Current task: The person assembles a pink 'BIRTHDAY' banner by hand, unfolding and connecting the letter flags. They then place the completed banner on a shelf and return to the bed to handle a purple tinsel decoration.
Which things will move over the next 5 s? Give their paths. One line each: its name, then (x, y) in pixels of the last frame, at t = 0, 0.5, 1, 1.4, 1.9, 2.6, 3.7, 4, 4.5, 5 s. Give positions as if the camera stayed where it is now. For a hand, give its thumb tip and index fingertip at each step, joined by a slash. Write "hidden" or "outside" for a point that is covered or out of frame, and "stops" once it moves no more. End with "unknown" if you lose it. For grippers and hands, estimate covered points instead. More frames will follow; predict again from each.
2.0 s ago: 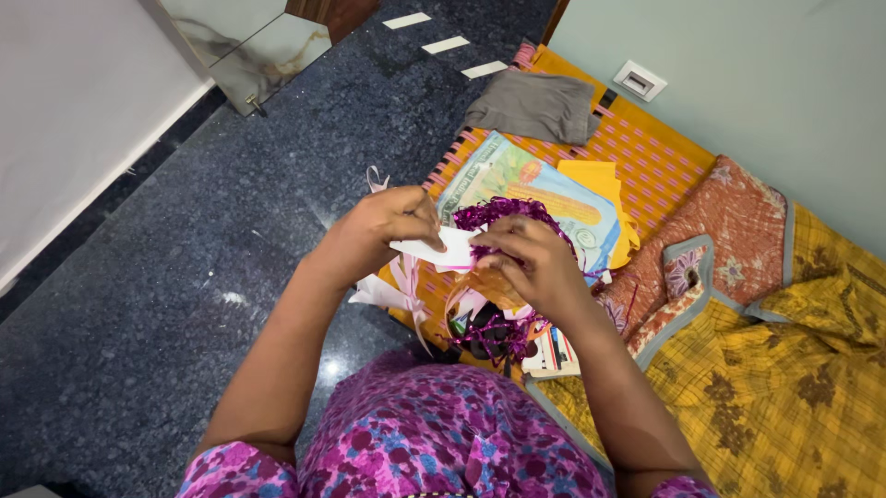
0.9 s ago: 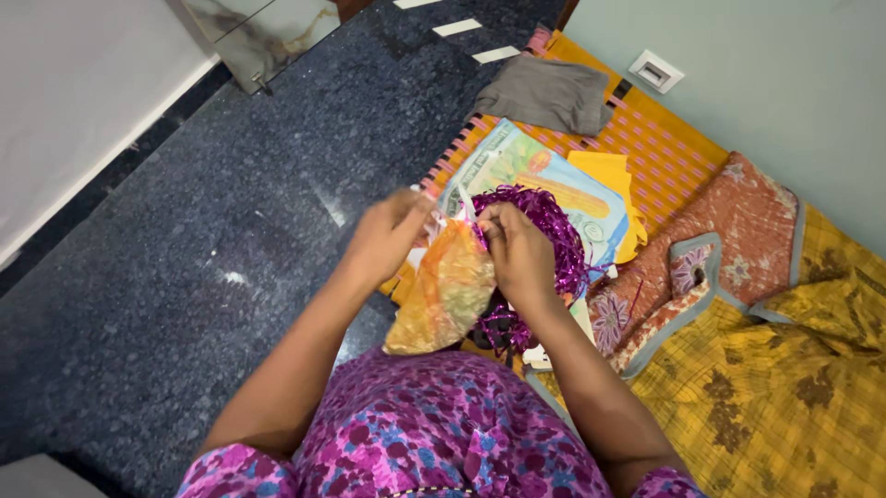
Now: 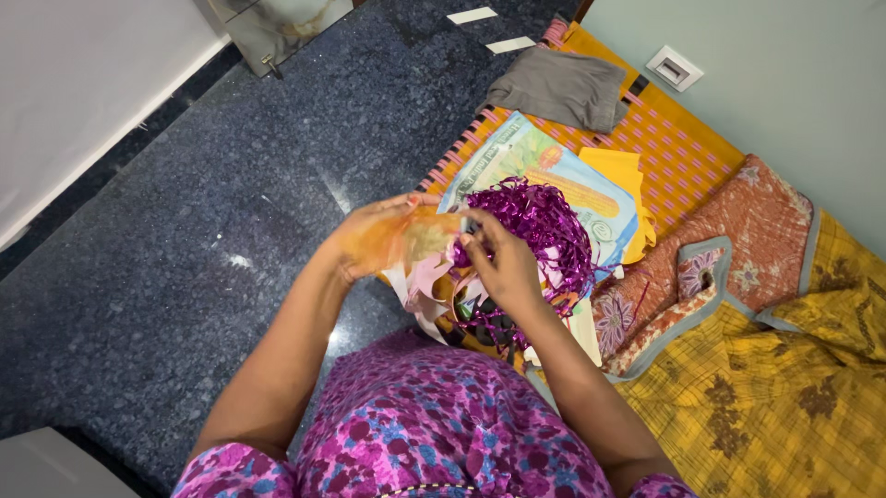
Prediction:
pink birthday letter banner: (424, 284) (435, 283) (434, 285) (434, 292) (443, 276) (439, 256) (434, 268) (430, 230) (463, 216) (468, 221)
translucent orange plastic bag: (399, 238) (474, 173) (456, 181) (449, 180) (493, 192) (520, 190) (646, 178) (609, 253) (618, 354) hidden
left hand: (408, 207)/(434, 208) (422, 216)/(427, 218) (428, 220)/(439, 227) (454, 244)/(450, 231) (453, 235)/(455, 219) (451, 254)/(453, 229) (435, 246)/(434, 247) (419, 210)/(417, 213) (452, 193)/(447, 196) (459, 193)/(456, 197)
right hand: (465, 242)/(467, 217) (477, 225)/(479, 250) (483, 223)/(479, 249) (482, 221)/(478, 242) (465, 235)/(465, 219) (475, 242)/(474, 243) (587, 206)/(586, 193) (623, 268)/(616, 256) (628, 343)/(626, 344) (625, 332)/(610, 341)

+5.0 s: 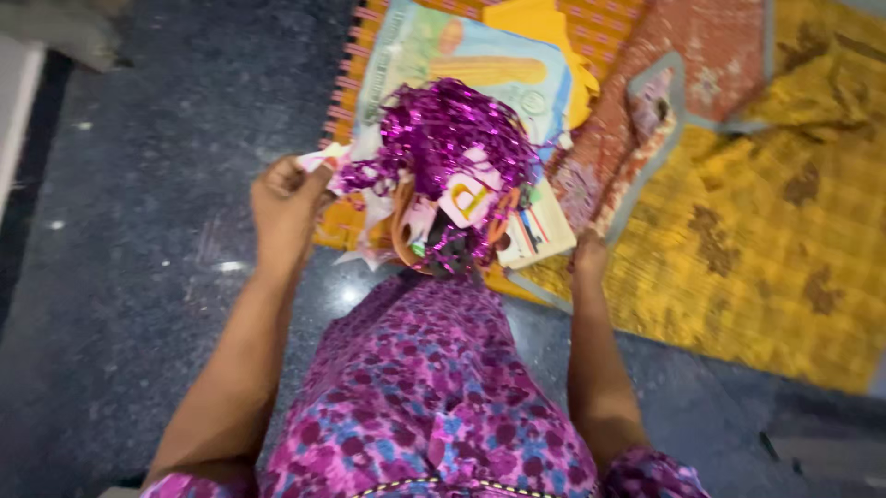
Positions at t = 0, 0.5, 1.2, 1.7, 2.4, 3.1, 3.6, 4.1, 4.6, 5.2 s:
pink birthday letter banner: (353, 191) (352, 182) (365, 205) (353, 219) (362, 216) (315, 206) (331, 210) (290, 196) (99, 194) (190, 202)
purple tinsel decoration: (451, 138) (451, 138) (453, 154) (428, 164) (434, 160) (407, 168) (449, 160) (446, 166) (466, 151) (470, 162)
left hand: (327, 164)/(326, 170) (324, 167)/(327, 167) (360, 180)/(359, 184) (352, 191)/(352, 195) (344, 187)/(347, 193) (286, 169)/(287, 176) (300, 172)/(300, 177) (191, 157)/(186, 166) outside (20, 183)/(57, 186)
right hand: (590, 218)/(578, 233) (587, 197)/(594, 183) (368, 220)/(386, 170) (374, 197)/(375, 191) (389, 188)/(387, 188) (430, 151)/(399, 141) (355, 202)/(353, 188) (525, 106)/(532, 108) (695, 103)/(711, 48) (685, 73)/(686, 48)

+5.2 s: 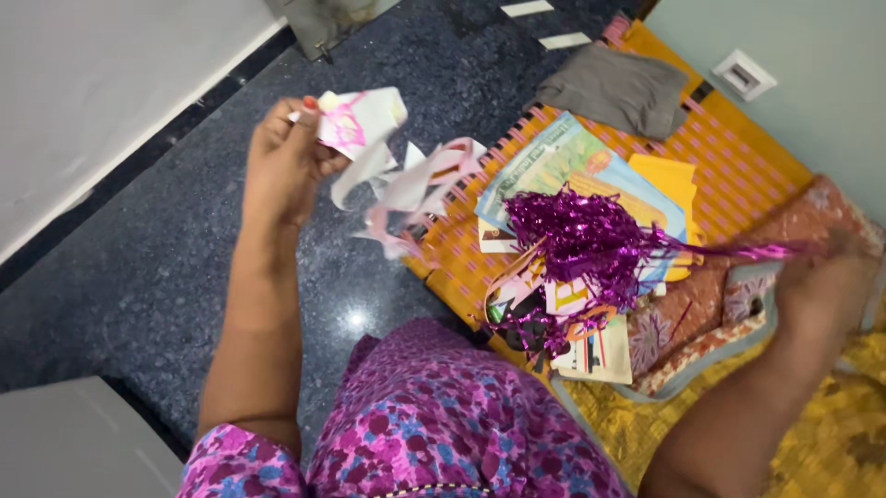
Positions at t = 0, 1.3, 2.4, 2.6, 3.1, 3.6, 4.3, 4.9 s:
pink birthday letter banner: (395, 166) (385, 163) (378, 182) (369, 193) (349, 216) (309, 199) (231, 134) (248, 240)
purple tinsel decoration: (581, 242) (590, 220) (561, 207) (553, 203) (527, 211) stops
left hand: (308, 98)/(320, 111) (313, 106)/(321, 132) (305, 138)/(315, 156) (291, 156)/(303, 168) (273, 180)/(287, 189) (218, 178)/(241, 172) (119, 150)/(142, 142) (101, 243)/(123, 212)
right hand: (822, 255)/(830, 236) (851, 278)/(883, 261) (780, 288)/(784, 256) (787, 273)/(788, 275) (731, 237)/(743, 204) (449, 245)/(439, 230) (282, 221)/(302, 151) (343, 200)/(346, 201)

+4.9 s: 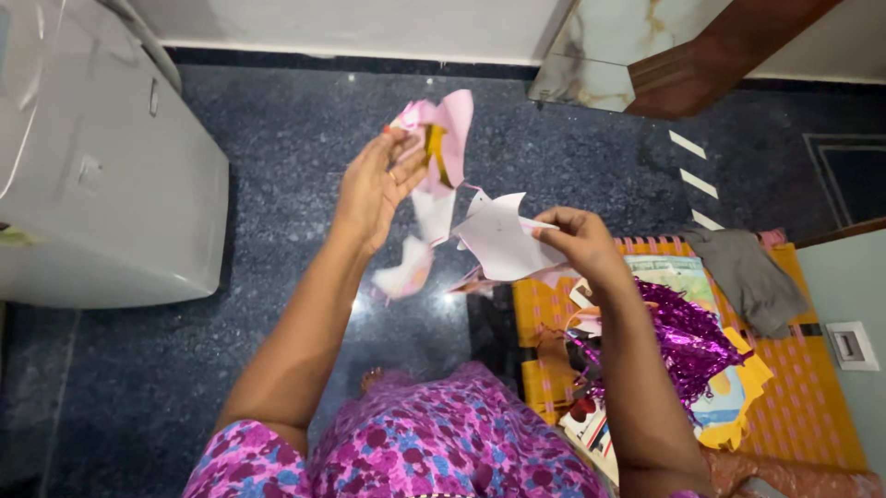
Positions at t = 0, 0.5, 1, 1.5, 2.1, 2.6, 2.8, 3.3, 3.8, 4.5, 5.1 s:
pink birthday letter banner: (457, 208) (465, 281) (443, 279) (458, 256) (476, 281) (490, 298) (493, 303) (505, 280) (506, 250) (431, 181) (440, 208)
left hand: (384, 137)/(403, 129) (453, 257)/(439, 213) (437, 240)/(429, 206) (443, 247)/(443, 223) (461, 262)/(460, 264) (461, 260)/(460, 266) (463, 258)/(455, 267) (420, 234)/(428, 243) (352, 208)/(369, 213) (322, 171)/(328, 157) (429, 230)/(428, 195)
right hand: (538, 232)/(535, 234) (494, 256)/(492, 256) (461, 263)/(458, 260) (455, 274)/(463, 253) (477, 267)/(474, 259) (490, 263)/(487, 257) (500, 259)/(497, 256) (580, 229)/(578, 227) (680, 207)/(671, 198) (603, 244)/(597, 240) (494, 167)/(459, 177)

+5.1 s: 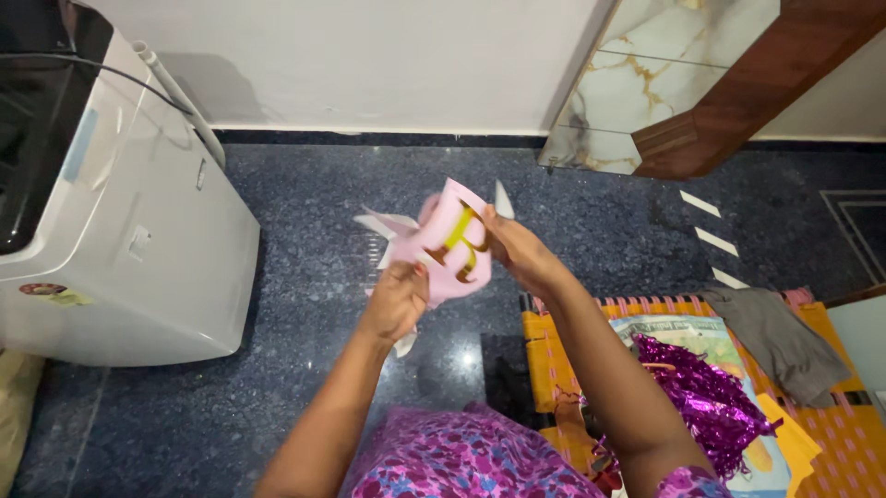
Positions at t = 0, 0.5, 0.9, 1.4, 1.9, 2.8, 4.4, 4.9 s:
pink birthday letter banner: (440, 246) (474, 285) (507, 289) (458, 227) (479, 283) (501, 271) (373, 229) (358, 162)
left hand: (429, 267)/(429, 234) (413, 272)/(420, 266) (451, 299)/(452, 272) (416, 242)/(424, 239) (437, 330)/(446, 271) (439, 217)/(438, 207) (230, 64)/(219, 63) (108, 104)/(94, 78)
right hand: (489, 210)/(458, 219) (483, 234)/(466, 227) (524, 224)/(507, 214) (544, 209)/(507, 222) (486, 258)/(471, 240) (519, 251)/(512, 230) (400, 290)/(393, 266) (507, 174)/(508, 167)

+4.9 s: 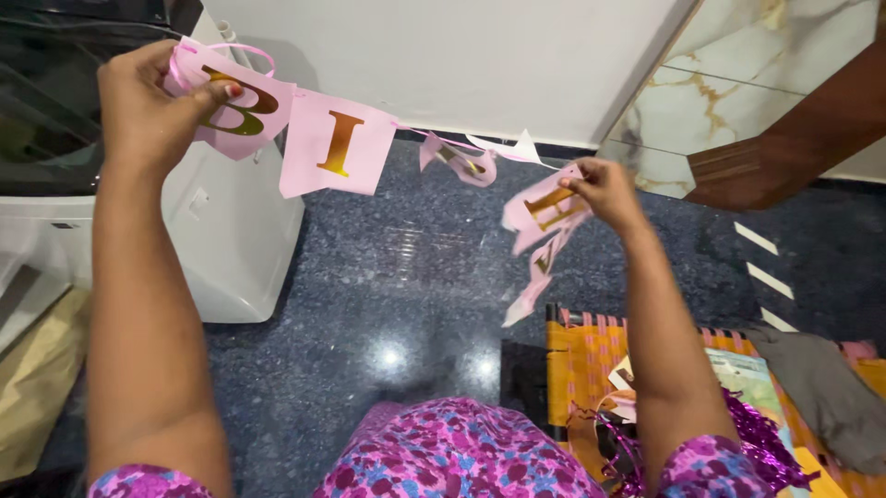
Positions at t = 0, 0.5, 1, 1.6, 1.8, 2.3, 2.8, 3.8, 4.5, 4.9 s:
pink birthday letter banner: (422, 159) (458, 176) (474, 179) (512, 247) (494, 252) (482, 214) (458, 224) (529, 265) (500, 265) (492, 246)
left hand: (227, 91)/(220, 69) (273, 82)/(260, 66) (303, 90)/(279, 72) (503, 216)/(498, 178) (508, 227)/(502, 193) (491, 179)/(478, 168) (470, 165)/(456, 166) (479, 203)/(474, 181) (500, 236)/(490, 218) (490, 228)/(478, 214)
right hand: (562, 184)/(563, 177) (603, 199)/(597, 192) (618, 213)/(611, 201) (529, 219)/(514, 179) (517, 216)/(514, 180) (514, 232)/(561, 215) (555, 203)/(556, 194) (581, 240)/(569, 220) (534, 228)/(556, 196) (529, 259)/(549, 237)

